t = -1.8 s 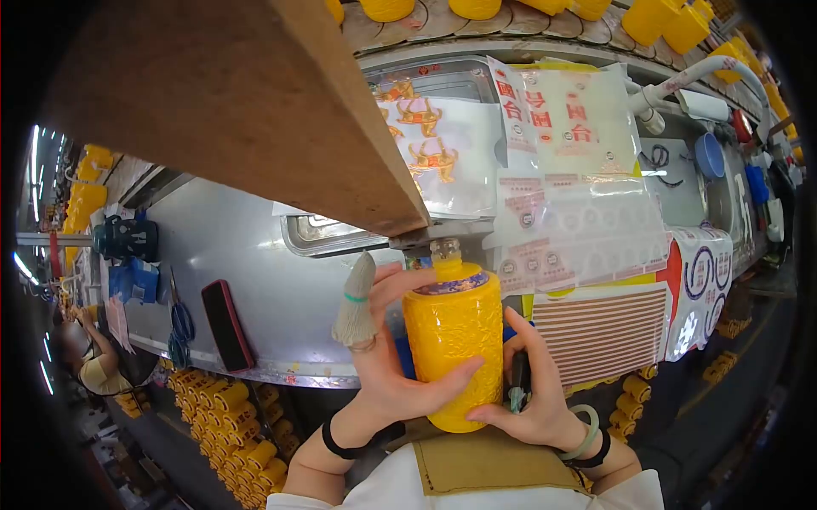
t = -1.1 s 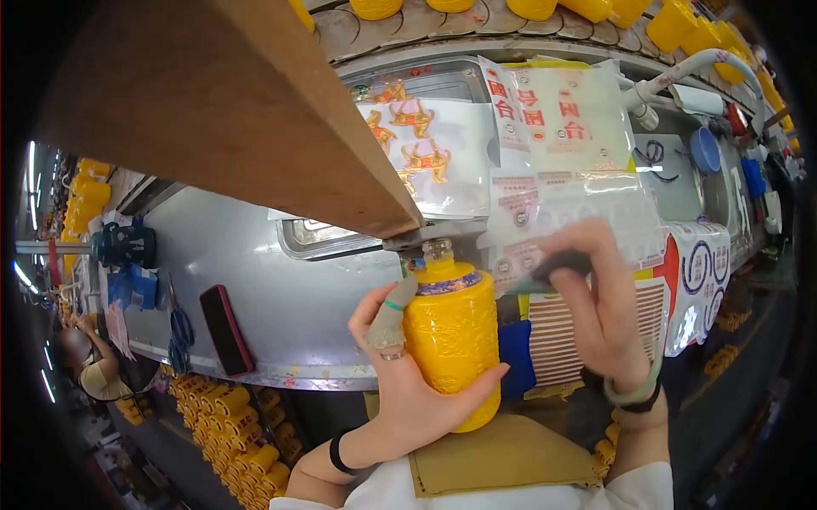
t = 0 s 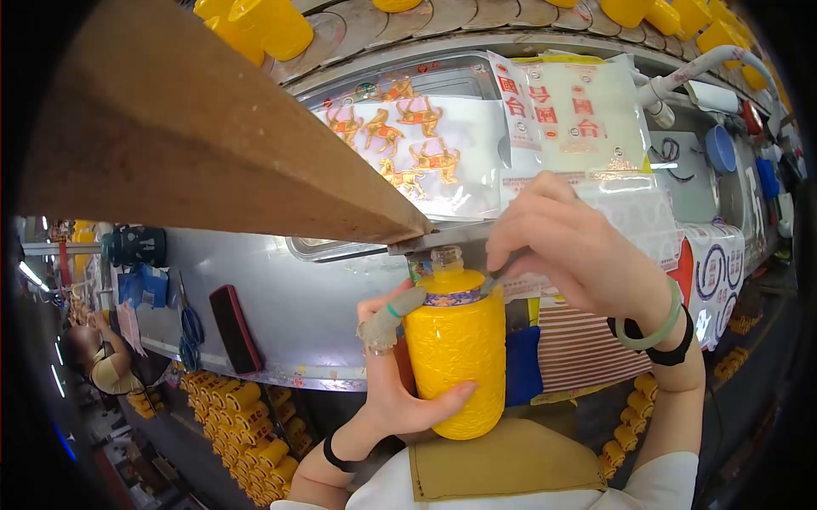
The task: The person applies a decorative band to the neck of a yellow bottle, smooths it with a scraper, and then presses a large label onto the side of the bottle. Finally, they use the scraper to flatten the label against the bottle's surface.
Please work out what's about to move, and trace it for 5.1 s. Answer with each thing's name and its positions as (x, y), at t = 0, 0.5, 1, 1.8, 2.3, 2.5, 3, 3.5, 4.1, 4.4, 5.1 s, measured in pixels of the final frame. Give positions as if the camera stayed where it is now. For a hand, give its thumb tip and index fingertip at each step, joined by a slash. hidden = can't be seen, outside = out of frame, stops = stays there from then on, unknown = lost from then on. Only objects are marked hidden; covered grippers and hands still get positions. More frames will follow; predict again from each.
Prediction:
yellow embossed bottle: (457, 353) (456, 354) (456, 354) (459, 357) (457, 356) (456, 358) (461, 368) (455, 368) stops
small green scraper: (503, 272) (517, 401) (500, 423) (484, 450) (501, 423) (496, 444) (540, 442) (596, 303) (622, 375) (587, 425) (532, 442)
thin gold decal strip: hidden hidden hidden hidden hidden hidden hidden (578, 301) (581, 346) (535, 399) (471, 432)
left hand: (473, 381)/(419, 289) (362, 328)/(410, 288) (368, 322)/(403, 284) (379, 314)/(423, 288) (395, 315)/(412, 288) (389, 315)/(409, 296) (482, 356)/(454, 303) (459, 460)/(390, 352) (460, 408)/(416, 374) (462, 412)/(415, 384) (459, 434)/(410, 374)
right hand: (520, 272)/(503, 262) (479, 444)/(510, 328) (501, 402)/(500, 351) (499, 415)/(486, 377) (498, 405)/(492, 354) (502, 422)/(478, 384) (514, 423)/(501, 410) (579, 301)/(596, 296) (604, 349)/(611, 347) (558, 406)/(559, 406) (489, 433)/(499, 434)

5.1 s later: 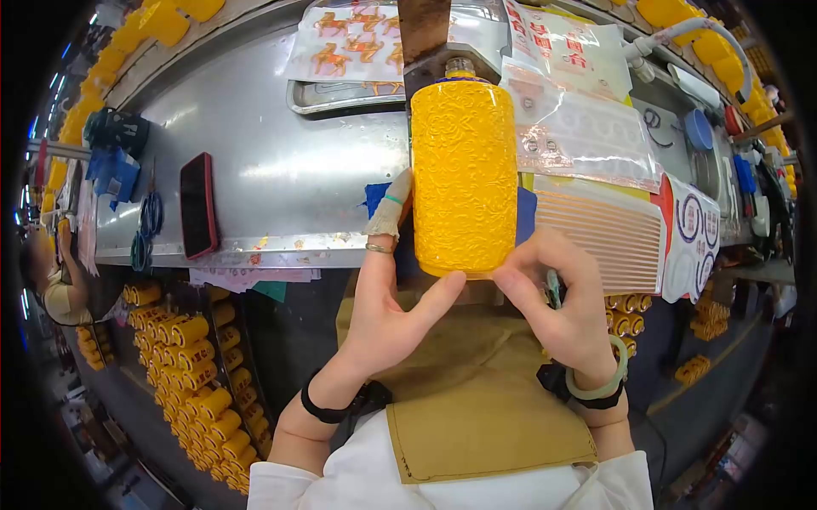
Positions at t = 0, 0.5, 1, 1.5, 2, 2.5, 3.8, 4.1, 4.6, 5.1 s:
small green scraper: (554, 288) (552, 286) (553, 285) (554, 288) (575, 283) (570, 283) (576, 286) (589, 295) (621, 313) (607, 283)
thin gold decal strip: (477, 275) (477, 274) (467, 276) (475, 276) (486, 277) (481, 278) (477, 278) (489, 274) (502, 293) (499, 277)
right hand: (499, 278)/(512, 280) (496, 276)/(514, 277) (494, 275)/(514, 277) (498, 279)/(513, 276) (527, 275)/(534, 273) (523, 275)/(530, 273) (525, 278)/(535, 274) (530, 288)/(544, 286) (555, 307)/(565, 302) (559, 271)/(569, 274)

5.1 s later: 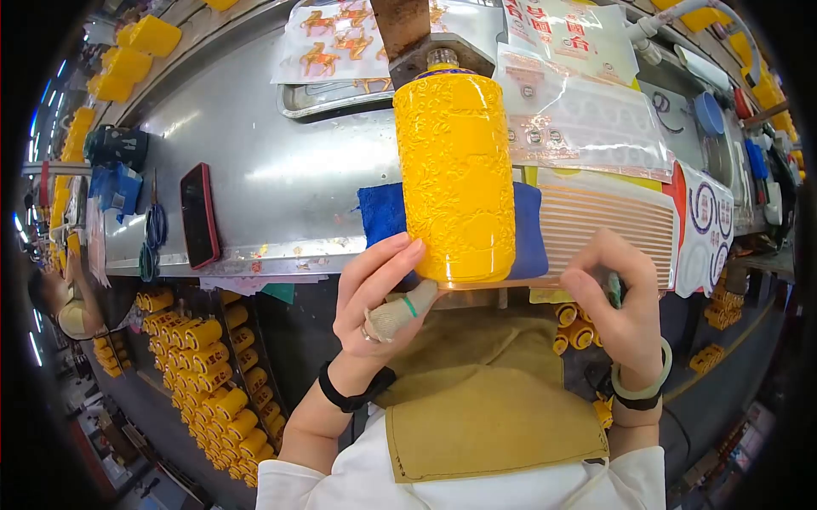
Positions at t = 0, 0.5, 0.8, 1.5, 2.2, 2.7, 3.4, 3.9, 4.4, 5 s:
small green scraper: (614, 289) (593, 281) (590, 281) (580, 284) (572, 284) (577, 285) (579, 283) (573, 283) (562, 287) (580, 278)
thin gold decal strip: (498, 284) (493, 281) (491, 283) (488, 284) (486, 285) (486, 285) (492, 282) (490, 280) (479, 284) (477, 283)
left hand: (438, 278)/(426, 269) (445, 277)/(441, 261) (430, 283)/(442, 285) (437, 286)/(440, 268) (448, 286)/(473, 284) (437, 286)/(452, 280) (454, 283)/(470, 274) (452, 283)/(472, 282) (445, 285)/(459, 284) (434, 281)/(444, 283)
right hand: (563, 277)/(574, 279) (541, 274)/(552, 273) (538, 275)/(548, 271) (529, 278)/(538, 275) (519, 279)/(528, 273) (525, 277)/(535, 275) (526, 275)/(536, 272) (521, 276)/(532, 274) (509, 280)/(524, 276) (535, 270)/(541, 265)

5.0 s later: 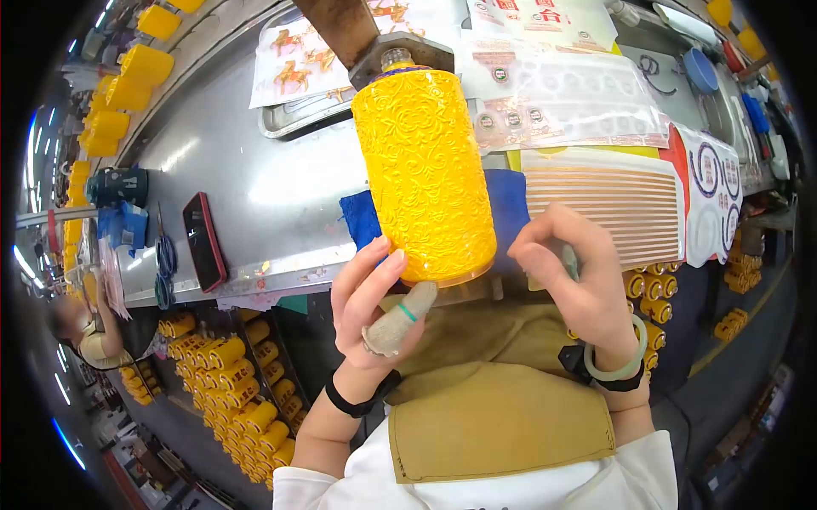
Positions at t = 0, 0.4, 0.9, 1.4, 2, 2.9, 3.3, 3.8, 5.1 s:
small green scraper: (567, 263) (546, 272) (525, 251) (532, 259) (610, 237) (596, 183) (662, 96) (569, 4) (612, 23)
thin gold decal strip: (460, 279) (466, 275) hidden hidden (448, 282) hidden hidden (443, 284) (437, 285)
label with red Chinese characters: (545, 11) (545, 11) (545, 11) (545, 11) (545, 11) (545, 11) (545, 11) (546, 6) (530, 34)
left hand: (419, 281)/(422, 282) (425, 281)/(446, 275) (440, 279)/(463, 272) (454, 275)/(474, 267) (432, 284)/(460, 279) (473, 278)/(467, 274) (464, 282)/(448, 268) (465, 262)/(401, 200) (429, 263)/(362, 169)
right hand: (516, 260)/(524, 254) (532, 252)/(522, 234) (554, 239)/(529, 222) (560, 228)/(532, 219) (597, 205)/(586, 177) (571, 157)/(558, 140) (655, 73)/(650, 70) (574, 9)/outside (557, 11)/outside

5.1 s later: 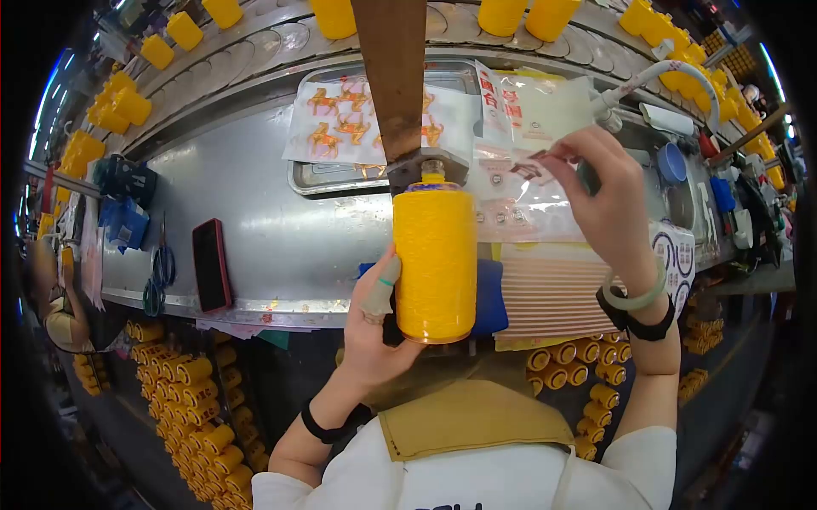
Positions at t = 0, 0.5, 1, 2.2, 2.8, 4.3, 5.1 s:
small green scraper: (587, 176) (485, 251) (501, 199) (497, 236) stops
label with red Chinese characters: (530, 168) (439, 265) (442, 253) stops
left hand: (428, 324)/(398, 254) (434, 332)/(403, 244) (439, 266)/(410, 212) (416, 237)/(395, 192) (416, 235)/(395, 192) (420, 237)/(396, 195) (424, 238)/(394, 192)
right hand: (553, 163)/(564, 149) (455, 265)/(457, 244) (452, 202)/(461, 186) (449, 238)/(464, 193) stops

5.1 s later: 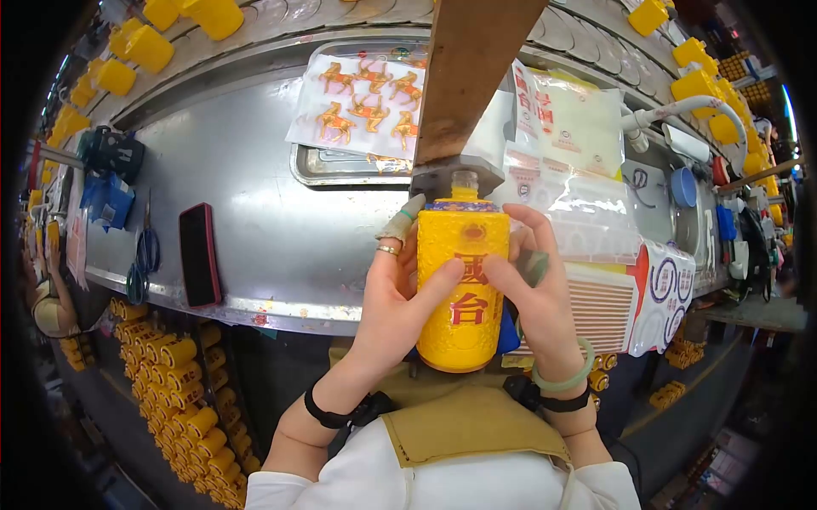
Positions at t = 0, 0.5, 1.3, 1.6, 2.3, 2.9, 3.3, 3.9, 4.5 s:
small green scraper: (536, 268) (545, 251) (532, 202) (485, 217) (537, 236) (534, 252) (529, 260) (524, 291) (524, 291)
left hand: (459, 264)/(422, 201) (468, 275)/(425, 202) (470, 277)/(428, 202) (471, 279)/(430, 201) (455, 255)/(427, 198) (452, 255)/(427, 200) (458, 270)/(424, 202) unknown
right hand: (480, 265)/(502, 212) (491, 249)/(500, 205) (540, 194)/(540, 159) (519, 217)/(501, 169) (503, 245)/(508, 207) (486, 264)/(499, 206) (481, 272)/(498, 210) (476, 310)/(508, 228) (495, 300)/(517, 225)

